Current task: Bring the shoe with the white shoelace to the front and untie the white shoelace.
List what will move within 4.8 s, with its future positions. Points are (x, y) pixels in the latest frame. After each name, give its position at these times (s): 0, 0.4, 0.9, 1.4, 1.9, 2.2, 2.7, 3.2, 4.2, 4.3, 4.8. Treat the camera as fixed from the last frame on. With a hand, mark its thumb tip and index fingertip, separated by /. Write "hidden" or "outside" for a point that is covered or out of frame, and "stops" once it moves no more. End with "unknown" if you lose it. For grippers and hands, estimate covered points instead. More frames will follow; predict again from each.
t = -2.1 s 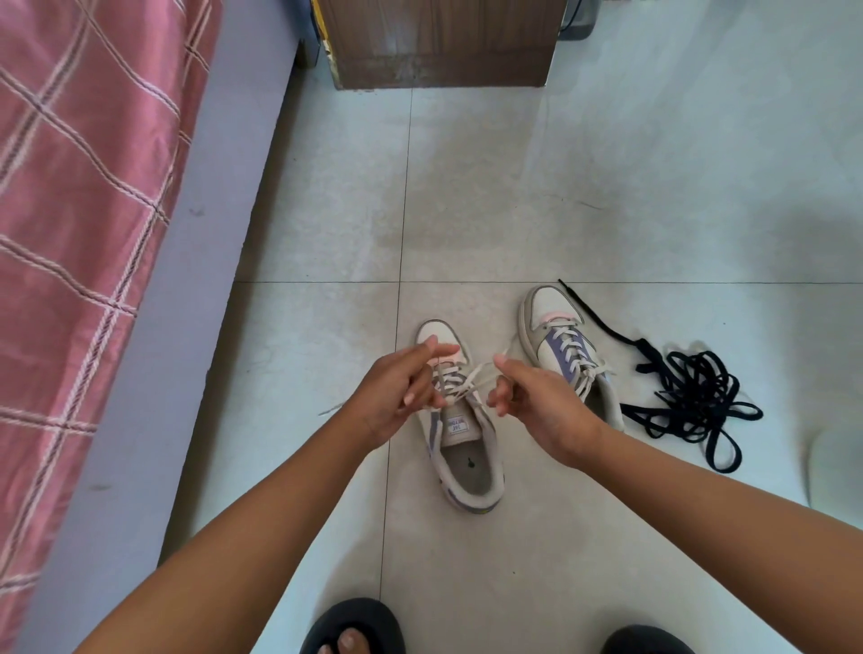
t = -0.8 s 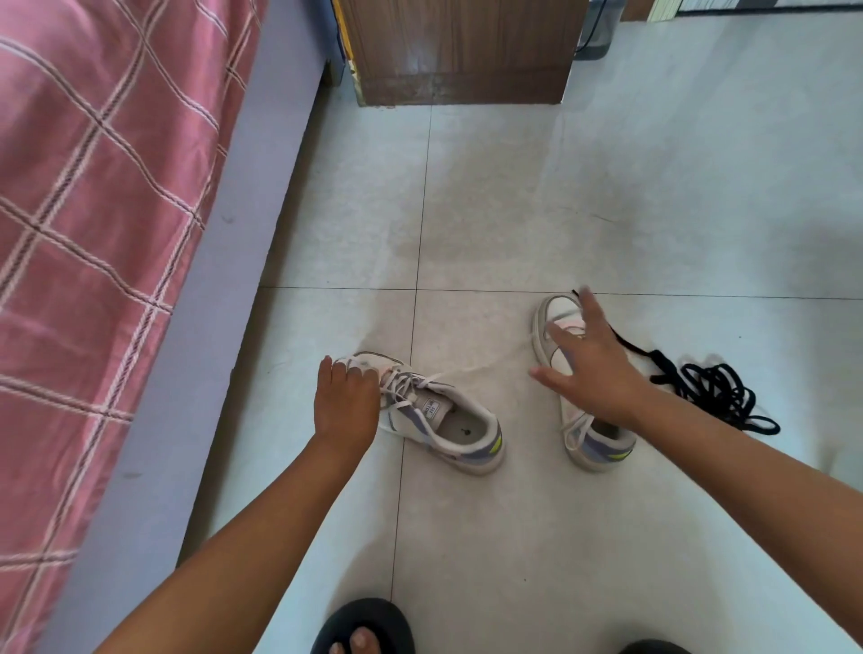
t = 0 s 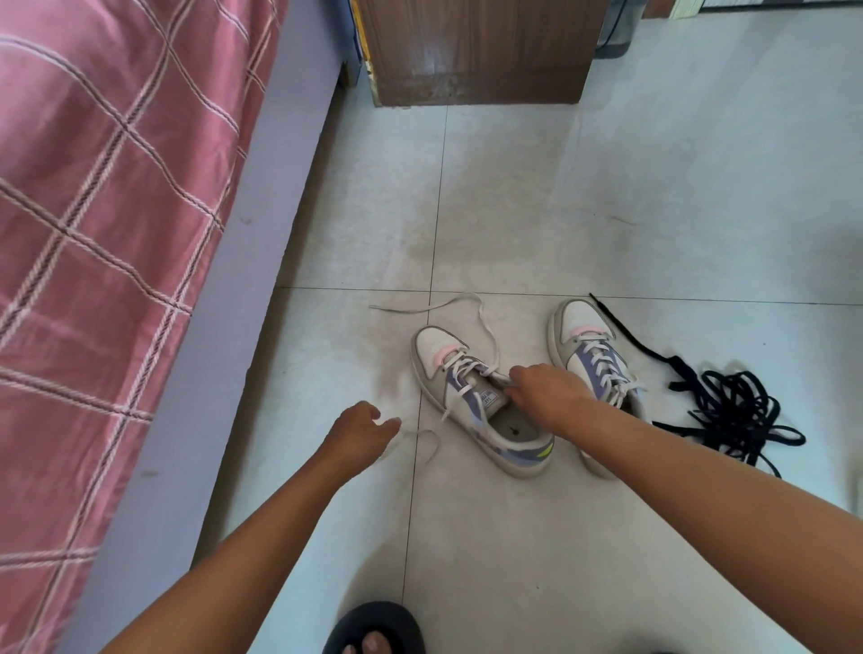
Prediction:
white and purple sneaker: (480, 403) (488, 411) (497, 421) (527, 436) (529, 433) (516, 441) (508, 445) (505, 468) (516, 455) (517, 456) (517, 462)
white shoelace: (465, 365) (473, 374) (485, 378) (446, 386) (474, 398) (507, 402) (500, 398) (472, 423) (461, 377) (467, 404) (466, 431)
left hand: (399, 417)/(385, 415) (464, 382)/(450, 401) (471, 380)/(465, 373) (352, 353)/(337, 360) (386, 386)/(370, 375) (504, 401)/(498, 392) (488, 392)/(491, 395) (484, 376)/(492, 428) (419, 344)/(405, 359) (423, 328)/(410, 362) (505, 407)/(511, 404)
right hand: (508, 381)/(518, 379) (510, 391)/(522, 390) (525, 409)/(534, 408) (561, 429)/(566, 425) (562, 426)/(566, 420) (540, 433)/(544, 431) (535, 439)/(542, 434) (541, 451)/(538, 442) (558, 455)/(544, 431) stops

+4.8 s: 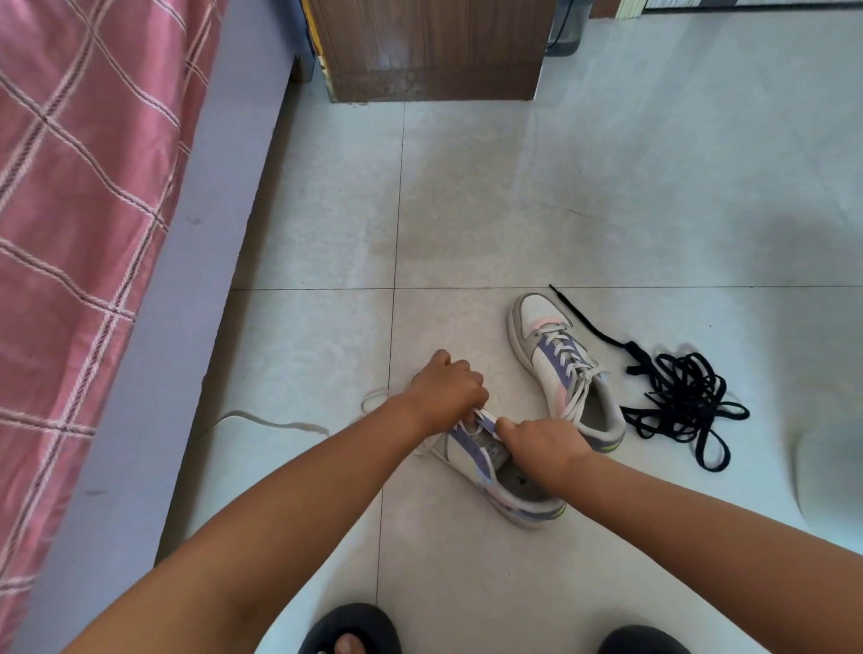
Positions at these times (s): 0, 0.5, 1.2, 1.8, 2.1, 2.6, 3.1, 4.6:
white and purple sneaker: (485, 453) (485, 452) (487, 463) (473, 447) (476, 447) (476, 452) (475, 453) (474, 434)
white shoelace: (434, 426) (431, 418) (422, 411) (461, 408) (466, 407) (464, 409) (461, 406) (491, 394)
left hand: (471, 399)/(477, 397) (460, 326)/(451, 300) (484, 428)/(436, 399) (444, 422)/(438, 407) (454, 412)/(461, 401) (474, 420)/(489, 408) (450, 412)/(444, 422) (452, 386)/(455, 394)
right hand: (522, 441)/(510, 424) (512, 442)/(514, 428) (492, 422)/(483, 404) (506, 420)/(486, 406) (503, 421)/(493, 419) (462, 432)/(469, 423) (470, 430)/(472, 422) (503, 431)/(511, 417)

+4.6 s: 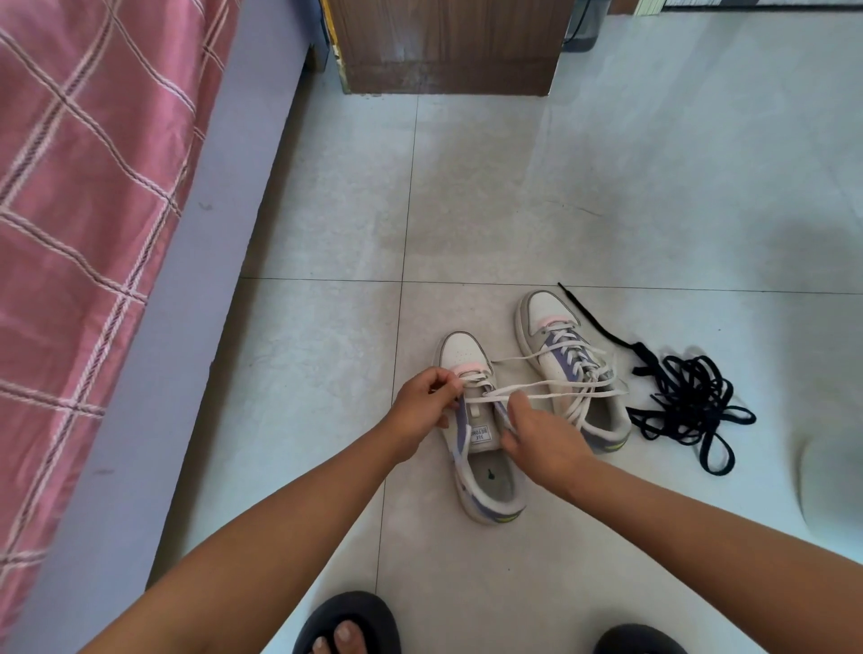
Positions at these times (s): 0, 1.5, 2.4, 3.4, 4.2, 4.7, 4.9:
white and purple sneaker: (479, 429) (498, 433) (462, 431) (423, 394) (406, 390) (449, 413) (450, 414)
white shoelace: (496, 390) (456, 392) (455, 384) (504, 368) (556, 323) (448, 280) (403, 315)
left hand: (458, 380)/(460, 389) (324, 420)/(333, 415) (426, 432)/(425, 413) (376, 388)/(383, 365) (366, 403)/(370, 377) (449, 410)/(418, 430) (437, 375)/(416, 378)
right hand: (508, 427)/(516, 413) (527, 420)/(531, 406) (492, 393)/(499, 396) (580, 340)/(591, 338) (713, 307)/(712, 302) (514, 269)/(519, 252) (469, 382)/(487, 364)

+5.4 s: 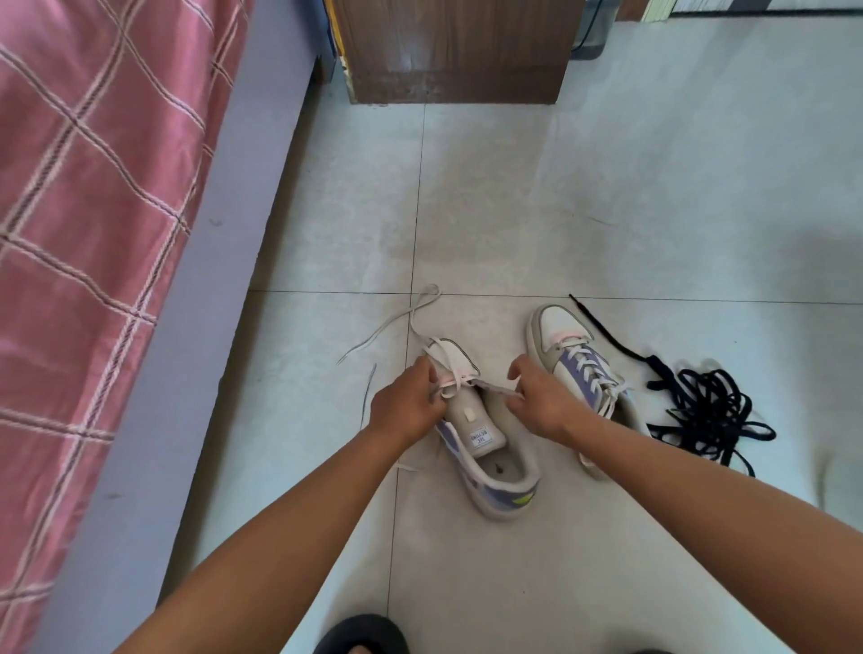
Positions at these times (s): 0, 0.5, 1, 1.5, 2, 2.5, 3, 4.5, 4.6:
white and purple sneaker: (476, 427) (482, 441) (516, 444) (544, 471) (545, 472) (546, 472) (547, 469) (505, 452) (502, 451)
white shoelace: (429, 353) (437, 362) (452, 365) (406, 248) (457, 324) (467, 352) (452, 375) (442, 315) (442, 315)
white shoelace: (593, 376) (593, 376) (593, 376) (593, 376) (593, 376) (593, 376) (593, 376) (595, 392) (595, 395)
left hand: (441, 393)/(436, 381) (457, 407)/(452, 404) (432, 322)/(434, 331) (273, 45)/(281, 62) (461, 392)/(524, 360) (462, 433)/(488, 404) (470, 429)/(483, 414) (501, 445)/(484, 398) (497, 450)/(481, 409)
right hand: (509, 397)/(509, 379) (495, 406)/(495, 394) (552, 416)/(529, 397) (568, 440)/(547, 425) (571, 438)/(554, 428) (573, 445)/(557, 429) (574, 446)/(559, 431) (630, 420)/(636, 411) (624, 417)/(634, 415)

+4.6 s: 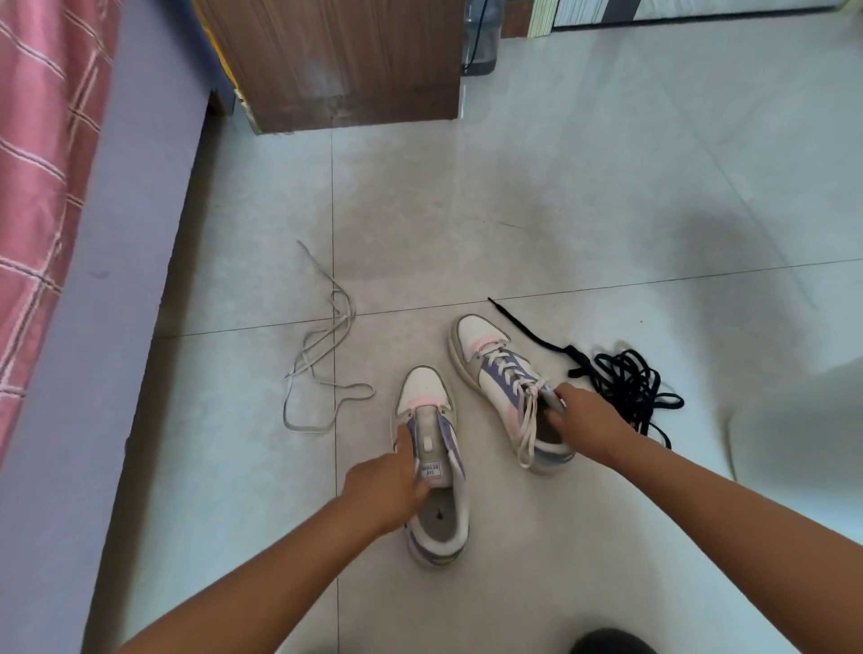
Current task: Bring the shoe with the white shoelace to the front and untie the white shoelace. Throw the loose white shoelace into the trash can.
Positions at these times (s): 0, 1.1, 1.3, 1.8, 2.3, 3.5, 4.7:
white and purple sneaker: (431, 463) (334, 468) stops
white and purple sneaker: (512, 392) (469, 465) stops
white shoelace: (325, 351) (325, 351) (325, 351) (282, 301) (444, 306) outside hidden
white shoelace: (519, 391) (459, 432) (460, 441) (444, 461) (452, 456) (452, 456) (465, 438)
left hand: (428, 462)/(410, 424) (399, 388)/(399, 389) (307, 384)/(295, 325) (302, 359)/(305, 347) (458, 313)/(457, 305) (428, 479)/(415, 438) (465, 448)/(461, 448)
right hand: (546, 408)/(557, 404) (472, 455)/(472, 452) (467, 461)/(466, 456) (443, 469)/(443, 451) (423, 365)/(414, 360) outside (472, 466)/(467, 452)

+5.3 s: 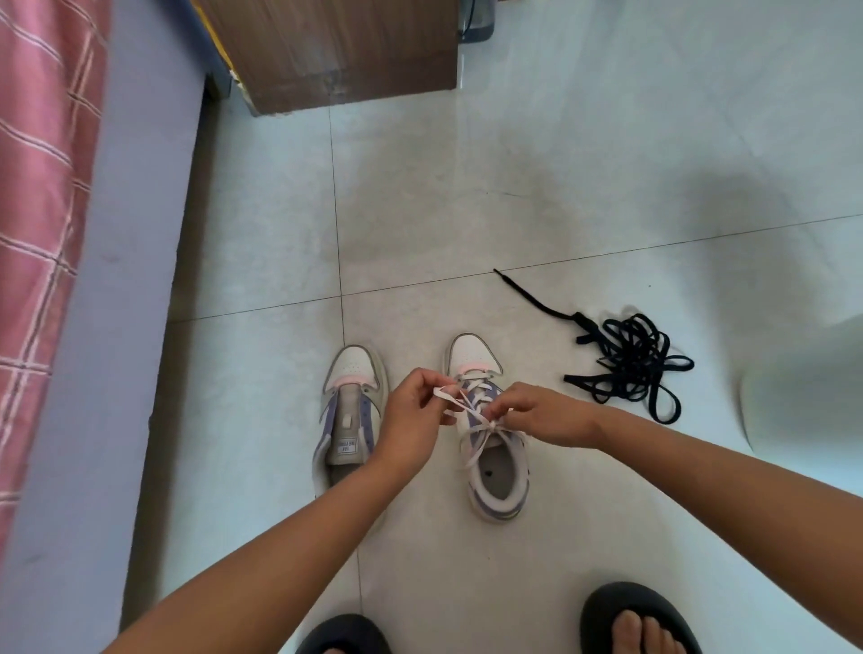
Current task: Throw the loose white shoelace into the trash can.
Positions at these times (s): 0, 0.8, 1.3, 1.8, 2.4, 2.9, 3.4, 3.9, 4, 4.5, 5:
white and purple sneaker: (485, 426) (485, 426) (485, 426) (485, 426) (485, 426) (485, 426) (485, 426) (487, 442) (483, 447) (487, 414) (489, 407)
white shoelace: (476, 413) (473, 426) (477, 433) (479, 425) (477, 419) (483, 428) (484, 418) (485, 426) (484, 434) (484, 387) (484, 405)
left hand: (450, 391)/(452, 391) (448, 396)/(450, 399) (438, 392)/(441, 395) (480, 447)/(469, 449) (469, 418)/(450, 402) (461, 390)/(471, 420) (487, 428)/(478, 412) (468, 451)/(468, 426) (463, 461)/(474, 439) (460, 397)/(442, 398) (382, 362)/(380, 382)
right hand: (496, 420)/(482, 423) (473, 436)/(468, 438) (488, 438)/(482, 439) (483, 446)/(482, 433) (495, 464)/(489, 444) (496, 458)/(488, 439) (500, 460)/(496, 435) (513, 447)/(502, 434) (512, 458)/(496, 450) (508, 403)/(530, 401) (575, 329)/(571, 336)

